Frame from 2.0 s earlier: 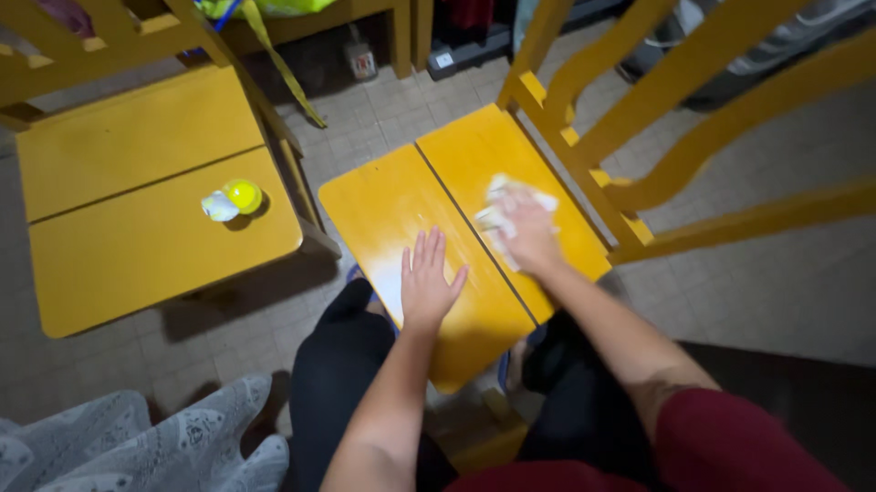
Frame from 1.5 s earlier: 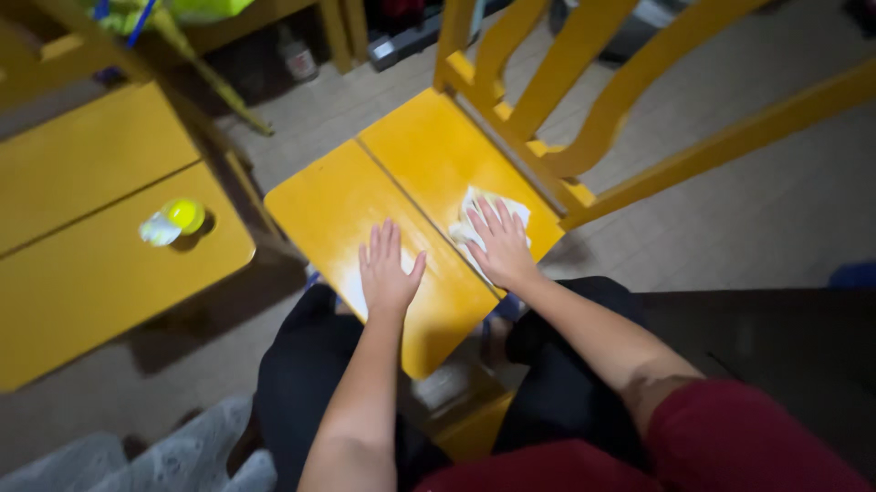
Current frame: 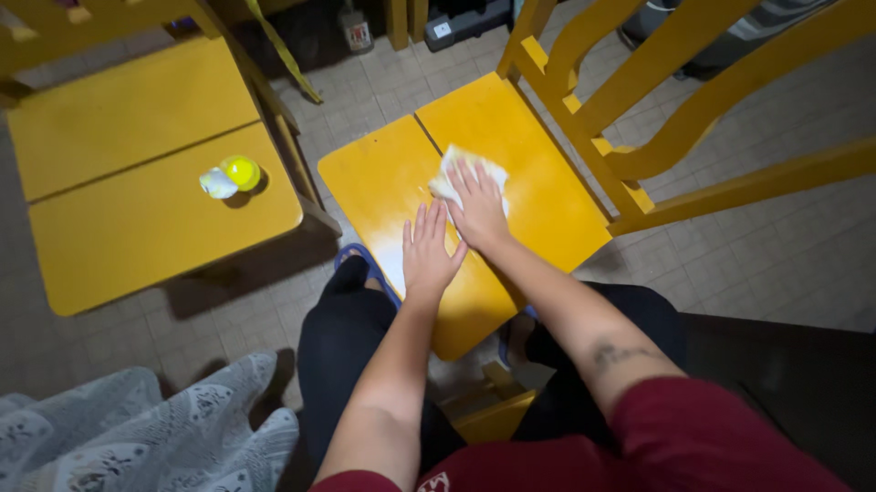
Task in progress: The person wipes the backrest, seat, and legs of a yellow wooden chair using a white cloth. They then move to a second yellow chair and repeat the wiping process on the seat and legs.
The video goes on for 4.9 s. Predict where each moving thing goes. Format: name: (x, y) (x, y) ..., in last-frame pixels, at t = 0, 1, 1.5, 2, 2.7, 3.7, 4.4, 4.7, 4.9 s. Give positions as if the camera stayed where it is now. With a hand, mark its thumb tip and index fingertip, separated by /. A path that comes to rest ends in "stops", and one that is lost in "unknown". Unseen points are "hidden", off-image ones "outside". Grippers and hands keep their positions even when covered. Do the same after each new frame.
white cloth: (468, 178) (535, 290) (600, 225) (703, 155) (571, 171) (347, 192) (325, 148) (359, 131) (376, 129)
yellow wooden chair: (472, 202) (517, 178) (574, 114) (625, 82) (640, 90) (629, 74) stops
yellow wooden chair: (145, 161) (145, 161) (145, 161) (145, 161) (145, 161) (145, 161) (187, 153) (221, 147) (235, 152)
left hand: (465, 243)/(442, 208) (435, 222)/(430, 223) (498, 174)/(489, 173) (564, 155)/(556, 167) (491, 149)/(480, 146) (280, 233)/(276, 239) (295, 230)/(295, 229) (335, 221)/(340, 219) (340, 223)/(358, 219)
right hand: (450, 205)/(452, 170) (530, 281)/(522, 275) (598, 215)/(598, 204) (696, 156)/(700, 147) (587, 195)/(562, 161) (338, 178)/(341, 184) (309, 153)/(301, 164) (348, 139)/(336, 154) (365, 136)/(352, 151)

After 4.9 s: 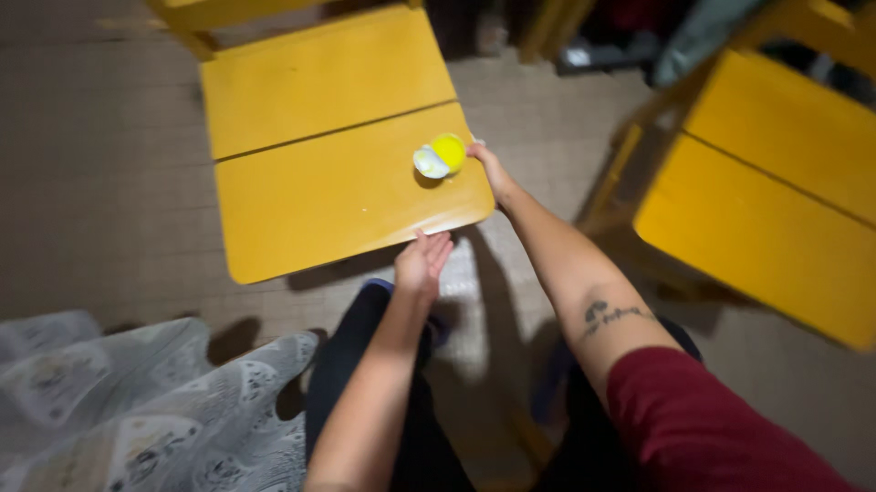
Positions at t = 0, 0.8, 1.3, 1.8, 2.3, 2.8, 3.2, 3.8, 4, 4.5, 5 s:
white cloth: (480, 144) (587, 205) (597, 227) (660, 288) (662, 259) (580, 223) (573, 224) (625, 225) (665, 220) (717, 218) (585, 212)
yellow wooden chair: (337, 130) (456, 155) (466, 162) (479, 172) stops
small yellow cup with peeled foil lid: (445, 156) (445, 156) (445, 156) (445, 156) (546, 212) (534, 208) (544, 201) (576, 206) (612, 196) (689, 193) (705, 204)
left hand: (416, 231)/(433, 230) (502, 276)/(518, 282) (511, 281)/(522, 293) (543, 262)/(518, 226) (576, 244)/(527, 190) (578, 234)/(529, 178) (565, 225)/(541, 182) (584, 225)/(544, 174) (614, 217)/(576, 162) (681, 209)/(655, 154) (413, 235)/(399, 208)
right hand: (469, 149)/(447, 157) (578, 213)/(555, 213) (582, 222)/(569, 218) (684, 289)/(671, 267) (676, 261)/(685, 228) (597, 251)/(587, 215) (587, 248)/(581, 221) (646, 223)/(627, 195) (688, 220)/(674, 190) (746, 225)/(732, 196) (590, 223)/(591, 195)

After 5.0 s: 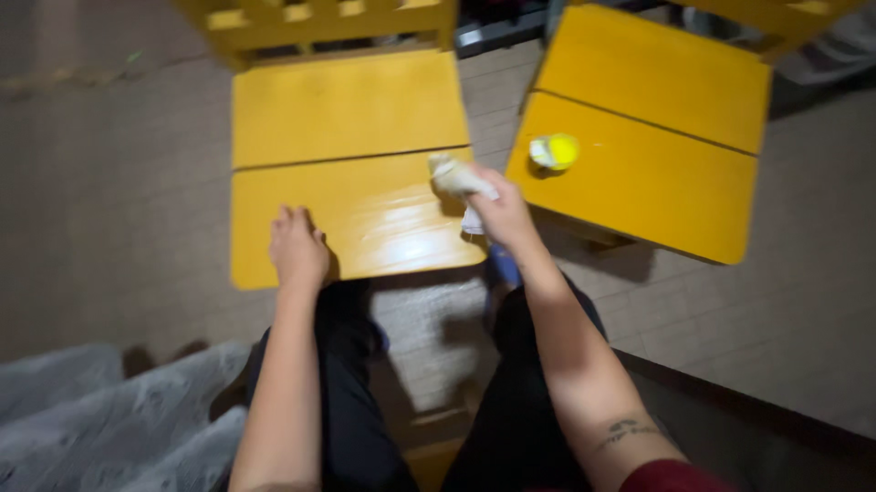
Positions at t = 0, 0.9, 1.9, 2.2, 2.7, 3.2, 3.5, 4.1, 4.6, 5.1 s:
white cloth: (461, 184) (446, 195) (409, 192) (424, 229) (407, 225) (372, 208) (306, 217) (279, 212) (477, 182) (464, 178)
left hand: (319, 234)/(301, 210) (279, 238)/(278, 229) (251, 233)/(261, 237) (251, 234)/(261, 238) (249, 236)/(258, 239) (238, 241)/(252, 241) (230, 247)/(246, 241) stops
right hand: (468, 194)/(464, 168) (429, 198)/(423, 175) (386, 195)/(386, 174) (408, 241)/(399, 223) (386, 245)/(376, 215) (353, 229)/(344, 205) (293, 248)/(269, 221) (260, 240)/(243, 211) (449, 177)/(459, 152) (440, 184)/(442, 160)

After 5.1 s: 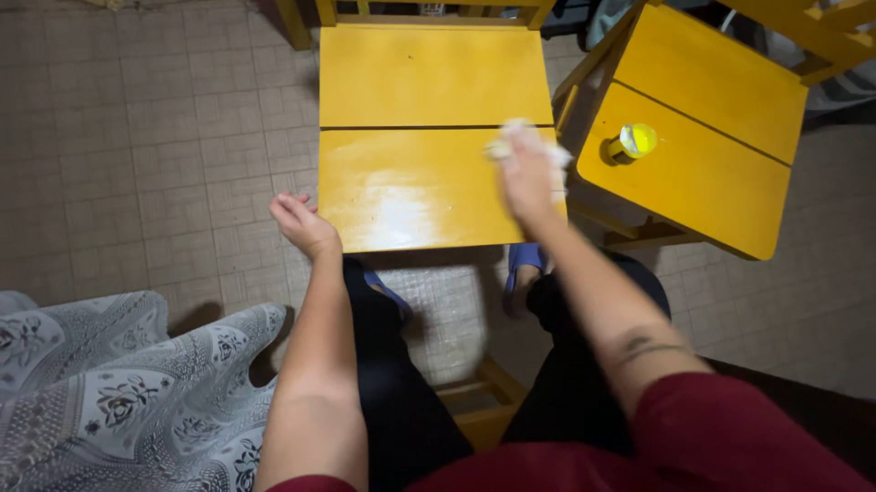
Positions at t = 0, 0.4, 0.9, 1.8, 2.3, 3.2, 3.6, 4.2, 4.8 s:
white cloth: (528, 156) (506, 187) (488, 201) (351, 226) (374, 232) (418, 210) (520, 210) (533, 150) (443, 142)
left hand: (283, 197)/(291, 192) (285, 192)/(296, 191) (287, 198)/(299, 195) (247, 213)/(284, 197) (256, 212)/(287, 201) (308, 228)/(329, 208) (359, 230)/(392, 217) (383, 235)/(413, 217) (385, 234)/(419, 217)
right hand: (505, 159)/(506, 136) (487, 200)/(487, 173) (468, 220)/(462, 191) (340, 262)/(316, 237) (365, 262)/(340, 233) (391, 234)/(386, 196) (497, 234)/(497, 198) (507, 155)/(522, 125) (415, 163)/(408, 139)

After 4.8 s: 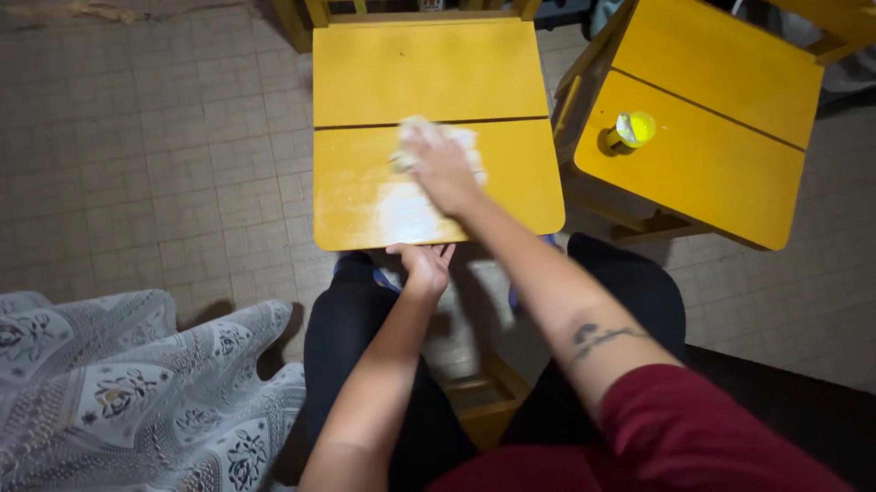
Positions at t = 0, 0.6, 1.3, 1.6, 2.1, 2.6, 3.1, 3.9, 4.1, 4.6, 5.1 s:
white cloth: (438, 150) (516, 189) (371, 156) (353, 149) (477, 192) (428, 213) (493, 225) (505, 184) (490, 203) (367, 164) (478, 147)
left hand: (386, 243)/(421, 224) (346, 201)/(322, 186) (301, 202)/(304, 206) stops
right hand: (411, 172)/(403, 148) (494, 207)/(493, 173) (351, 183)/(337, 156) (332, 173)/(324, 140) (460, 217)/(457, 183) (421, 236)/(413, 210) (473, 251)/(470, 213) (477, 188)/(490, 157) (467, 221)/(470, 185) (336, 187)/(337, 151) (457, 163)/(454, 132)

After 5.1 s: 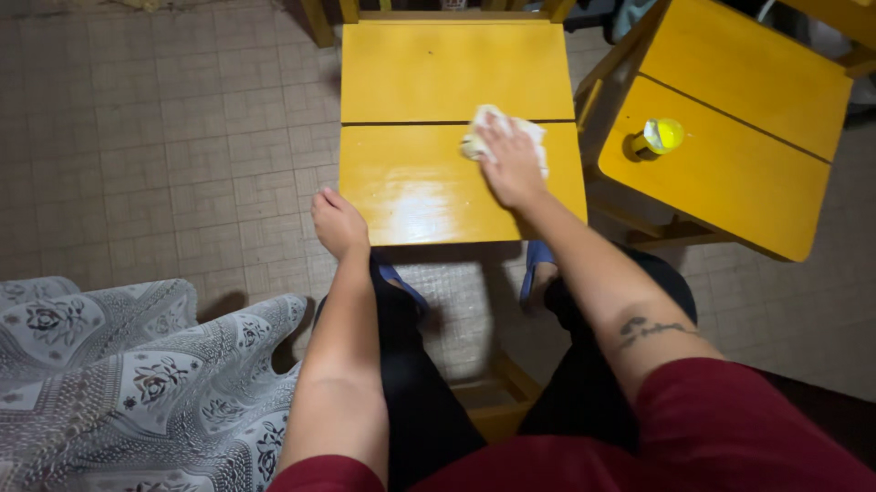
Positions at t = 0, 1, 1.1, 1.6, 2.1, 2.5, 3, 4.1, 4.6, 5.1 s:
white cloth: (504, 141) (470, 209) (444, 208) (533, 203) (463, 163) (549, 110) (460, 81) (448, 72) (455, 102) (449, 97)
left hand: (327, 188)/(329, 196) (325, 187)/(330, 195) (326, 185)/(330, 193) (324, 184)/(328, 192) (405, 165)/(389, 141) (405, 159)/(385, 137) stops
right hand: (481, 156)/(480, 125) (442, 229)/(446, 190) (417, 234)/(416, 194) (511, 226)/(508, 187) (438, 184)/(440, 150) (520, 116)/(532, 86) (439, 91)/(429, 73) (430, 89)/(429, 62) (437, 122)/(434, 93) (434, 116)/(428, 90)

